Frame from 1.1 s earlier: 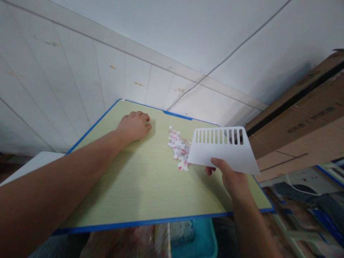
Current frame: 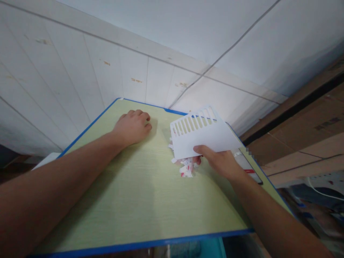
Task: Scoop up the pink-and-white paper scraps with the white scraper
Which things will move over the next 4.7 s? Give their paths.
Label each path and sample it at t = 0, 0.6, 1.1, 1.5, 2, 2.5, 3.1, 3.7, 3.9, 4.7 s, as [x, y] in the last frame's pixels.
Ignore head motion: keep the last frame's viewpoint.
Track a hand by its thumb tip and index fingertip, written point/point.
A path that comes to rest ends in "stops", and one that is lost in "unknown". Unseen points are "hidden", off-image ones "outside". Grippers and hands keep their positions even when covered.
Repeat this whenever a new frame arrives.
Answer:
white slotted plastic scraper: [203, 135] [192, 142] [194, 149] [188, 154] [187, 168] [186, 175] [187, 173] [201, 134] [201, 135] [194, 140]
white paper scrap: [174, 161] [166, 172] [173, 190] [174, 201] [186, 223] [191, 234] hidden hidden hidden hidden
pink paper scrap: hidden hidden hidden hidden hidden hidden hidden [176, 163] [176, 163] [167, 170]
right hand: [194, 149]/[200, 163] [183, 157]/[189, 171] [189, 163]/[196, 174] [186, 176]/[193, 180] [193, 191]/[193, 186] [195, 198]/[191, 190] [196, 196]/[193, 189] [190, 147]/[195, 159] [193, 150]/[200, 162] [186, 157]/[194, 169]

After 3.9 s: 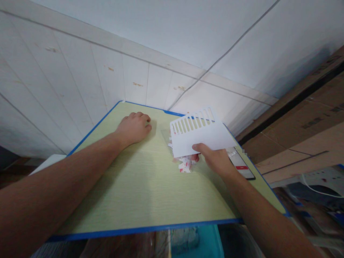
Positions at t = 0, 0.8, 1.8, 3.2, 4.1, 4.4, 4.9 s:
white slotted plastic scraper: [198, 134] [192, 139] [185, 147] [170, 172] [168, 177] [170, 171] [196, 138]
pink paper scrap: [176, 160] [168, 166] [165, 185] [159, 223] [159, 230] [160, 227] hidden
right hand: [191, 147]/[198, 158] [185, 154]/[192, 165] [180, 166]/[189, 173] [171, 199]/[179, 197] [169, 207]/[174, 199] [168, 199]/[174, 195] [187, 153]/[195, 164]

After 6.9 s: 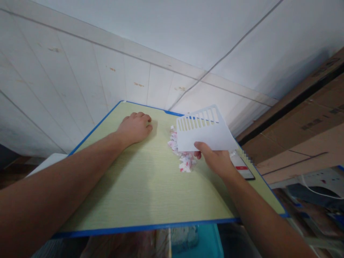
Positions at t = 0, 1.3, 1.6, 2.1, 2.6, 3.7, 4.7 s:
white slotted plastic scraper: [204, 132] [199, 139] [199, 138] [196, 142] [204, 135] [197, 137] [196, 139]
right hand: [194, 144]/[198, 153] [193, 151]/[199, 159] [193, 150]/[201, 159] [190, 155]/[198, 160] [196, 149]/[202, 159] [189, 150]/[196, 162] [187, 152]/[196, 162]

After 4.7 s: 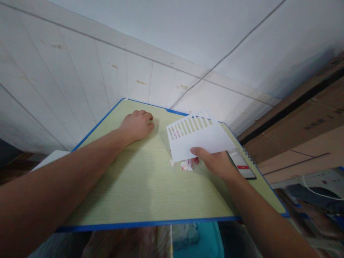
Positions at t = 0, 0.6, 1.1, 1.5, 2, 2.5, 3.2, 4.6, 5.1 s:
white slotted plastic scraper: [198, 138] [199, 135] [192, 141] [185, 147] [184, 150] [178, 161] [170, 172] [190, 144] [184, 148]
right hand: [189, 150]/[197, 160] [189, 148]/[197, 161] [185, 156]/[193, 163] [180, 162]/[189, 171] [177, 169]/[187, 175] [174, 182]/[182, 183] [165, 201]/[177, 199] [179, 162]/[190, 170] [176, 166]/[183, 174]

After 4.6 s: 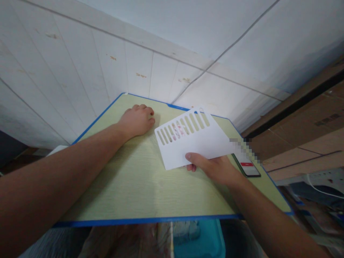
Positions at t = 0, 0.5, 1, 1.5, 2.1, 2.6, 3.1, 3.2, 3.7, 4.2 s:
white slotted plastic scraper: [191, 140] [185, 144] [182, 149] [177, 158] [170, 165] [170, 165] [172, 167] [173, 166] [170, 165] [176, 161]
right hand: [180, 158]/[191, 166] [176, 162]/[184, 170] [174, 171]/[182, 173] [169, 185]/[181, 182] [164, 198]/[174, 191] [162, 202]/[172, 195] [168, 193]/[176, 188] [168, 190]/[176, 186] [162, 200]/[174, 193] [167, 193]/[176, 186]

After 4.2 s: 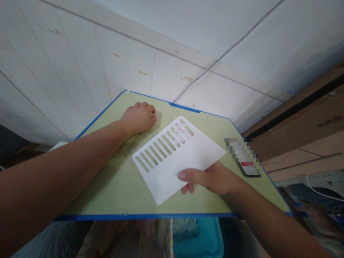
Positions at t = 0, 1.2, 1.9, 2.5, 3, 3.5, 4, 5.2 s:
white slotted plastic scraper: [177, 159] [153, 170] [155, 169] [210, 121] [196, 125] [194, 127] [201, 123] [190, 128]
pink-and-white paper scrap: hidden hidden hidden [173, 156] [173, 156] [174, 155] [176, 141] [166, 160]
right hand: [168, 190]/[177, 184] [136, 205]/[155, 202] [139, 199]/[157, 200] [203, 130]/[206, 137] [186, 138]/[192, 143] [189, 141]/[192, 140] [192, 137]/[195, 135] [180, 142]/[187, 149]

